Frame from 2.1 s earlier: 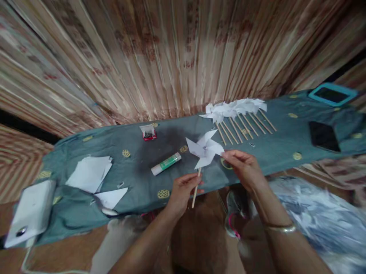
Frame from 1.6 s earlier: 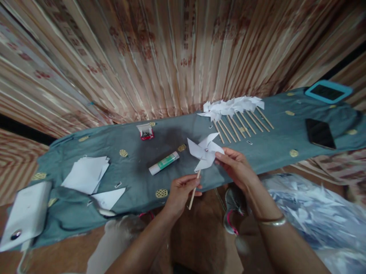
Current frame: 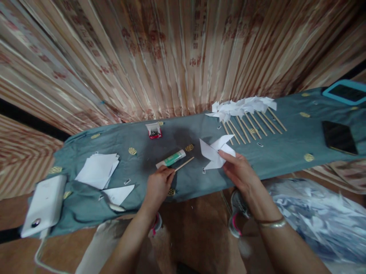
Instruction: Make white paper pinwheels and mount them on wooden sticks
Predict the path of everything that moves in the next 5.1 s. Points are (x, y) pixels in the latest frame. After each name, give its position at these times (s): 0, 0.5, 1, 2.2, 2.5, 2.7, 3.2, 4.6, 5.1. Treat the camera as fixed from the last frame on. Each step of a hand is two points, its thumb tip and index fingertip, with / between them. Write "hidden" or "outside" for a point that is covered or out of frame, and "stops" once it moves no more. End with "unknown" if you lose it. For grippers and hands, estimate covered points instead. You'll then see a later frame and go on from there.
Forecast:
white paper pinwheel: (217, 152) (203, 160) (194, 169) (190, 167) (192, 169) (193, 169) (189, 166) (188, 160) (189, 160)
wooden stick: (176, 169) (171, 169) (162, 174) stops
metal thumbtack: (218, 151) (205, 160) (195, 169) (191, 167) (194, 168) (195, 168) hidden hidden hidden
left hand: (173, 172)/(177, 172) (174, 169)/(176, 162) (195, 169)/(193, 162) (191, 166)/(187, 158) (194, 167)/(190, 158) (194, 167)/(191, 159) (190, 165)/(186, 159) (190, 162)/(189, 160) (192, 165)/(190, 162)
right hand: (218, 151)/(218, 148) (205, 160)/(204, 158) (196, 170)/(192, 161) (204, 161)/(206, 156) (198, 170)/(195, 169) (199, 170)/(197, 170) (210, 160)/(209, 162) (195, 169)/(194, 170) (195, 166)/(194, 169)

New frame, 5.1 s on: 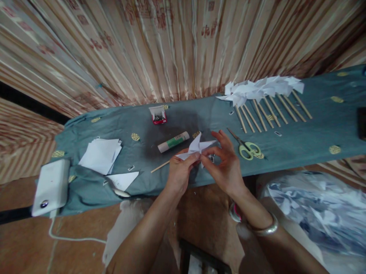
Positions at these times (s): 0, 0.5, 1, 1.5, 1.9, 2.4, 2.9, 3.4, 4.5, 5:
white paper pinwheel: (197, 148) (197, 149) (195, 149) (204, 154) (207, 160) (207, 158) (207, 157) (206, 158) (185, 153) (194, 154)
left hand: (202, 154)/(199, 150) (201, 153)/(198, 151) (197, 150)/(194, 149) (206, 154)/(202, 152) (210, 162)/(207, 159) (213, 163)/(208, 157) (210, 160)/(206, 159) (208, 159)/(205, 158) (187, 155)/(184, 154) (195, 156)/(192, 154)
right hand: (204, 155)/(203, 158) (203, 155)/(203, 158) (208, 153)/(208, 155) (215, 151)/(216, 136) (209, 162)/(209, 147) (208, 160)/(208, 149) (207, 158)/(208, 150) (207, 157)/(207, 150) (213, 157)/(211, 158) (219, 155)/(218, 154)

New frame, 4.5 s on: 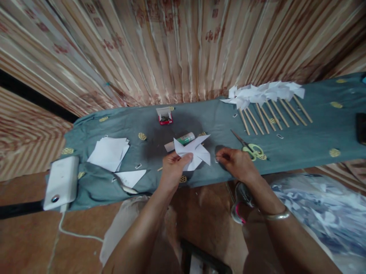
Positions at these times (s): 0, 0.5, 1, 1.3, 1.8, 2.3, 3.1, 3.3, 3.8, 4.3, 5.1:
white paper pinwheel: (193, 152) (202, 153) (213, 154) (213, 154) (213, 155) (212, 155) (212, 155) (212, 155) (210, 156) (210, 164) (212, 163)
metal thumbtack: hidden hidden (215, 156) (216, 157) (215, 157) (215, 158) (215, 158) (215, 158) (215, 159) (215, 164) (212, 164)
left hand: (195, 154)/(191, 153) (203, 155)/(199, 153) (217, 156)/(213, 153) (218, 156)/(214, 154) (217, 158)/(214, 155) (218, 158)/(214, 156) (217, 158)/(214, 155) (216, 159)/(214, 157) (216, 161)/(213, 160) (218, 166)/(213, 163) (216, 166)/(211, 163)
right hand: (218, 157)/(216, 158) (226, 154)/(224, 153) (218, 159)/(218, 158) (218, 159)/(218, 158) (218, 159)/(217, 159) (218, 160)/(217, 159) (217, 159)/(216, 160) (217, 159)/(217, 160) (216, 160)/(217, 161) (216, 165)/(213, 153) (215, 164)/(220, 145)

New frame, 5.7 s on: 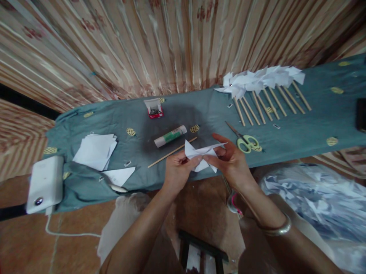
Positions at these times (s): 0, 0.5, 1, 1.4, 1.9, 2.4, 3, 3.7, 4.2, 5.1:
right hand: (205, 157)/(212, 136) (204, 157)/(211, 138) (204, 156)/(211, 139) (205, 156)/(210, 140) (204, 155)/(208, 139) (204, 156)/(207, 140) (202, 157)/(207, 143) (202, 157)/(204, 144) stops

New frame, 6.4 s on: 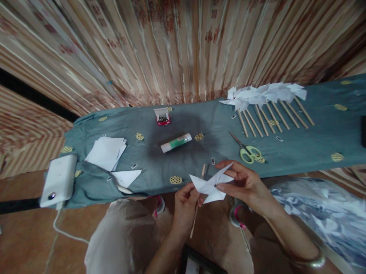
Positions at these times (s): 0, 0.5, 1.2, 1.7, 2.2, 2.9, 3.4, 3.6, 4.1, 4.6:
white paper pinwheel: (212, 186) (197, 186) (195, 176) (194, 175) (193, 176) (194, 174) (195, 174) (194, 172) (192, 171) (191, 171)
wooden stick: (198, 202) (194, 189) (195, 188) (192, 190) (192, 195) (193, 194) (194, 195) (190, 194) (188, 205) (188, 208)
left hand: (204, 187)/(206, 190) (198, 189)/(196, 191) (194, 184)/(196, 194) (192, 182)/(197, 188) (194, 185)/(197, 192) (196, 186)/(194, 193) (196, 188)/(193, 198) (196, 183)/(195, 195) (194, 185)/(196, 187) (191, 186)/(195, 188)
right hand: (217, 187)/(216, 170) (202, 186)/(201, 181) (203, 176)/(199, 172) (199, 176)/(197, 172) (201, 176)/(194, 171) (201, 174)/(194, 170) (198, 174)/(196, 171) (198, 170)/(195, 169) (193, 168)/(193, 170) (191, 171)/(194, 169)

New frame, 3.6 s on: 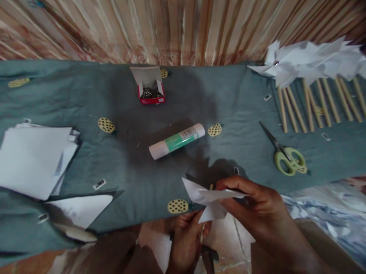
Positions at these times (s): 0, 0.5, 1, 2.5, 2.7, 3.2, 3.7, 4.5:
white paper pinwheel: (211, 199) (208, 196) (207, 197) (208, 192) (208, 191) (206, 192) (207, 194) (205, 191)
wooden stick: (202, 232) (205, 258) (207, 267) (214, 271) (218, 272) (223, 268) (217, 273) (210, 270)
left hand: (210, 210)/(208, 229) (212, 222)/(212, 219) (213, 237)/(211, 224) (214, 234)/(212, 221) (214, 233)/(213, 225) (220, 234)/(216, 224) (216, 237)/(214, 227) (216, 238)/(215, 229)
right hand: (219, 196)/(213, 192) (212, 194)/(208, 191) (209, 202)/(209, 189) (207, 188)/(213, 187) (207, 187)/(212, 186) (205, 189)/(212, 188) (206, 189)/(210, 188) (203, 183)/(211, 182)

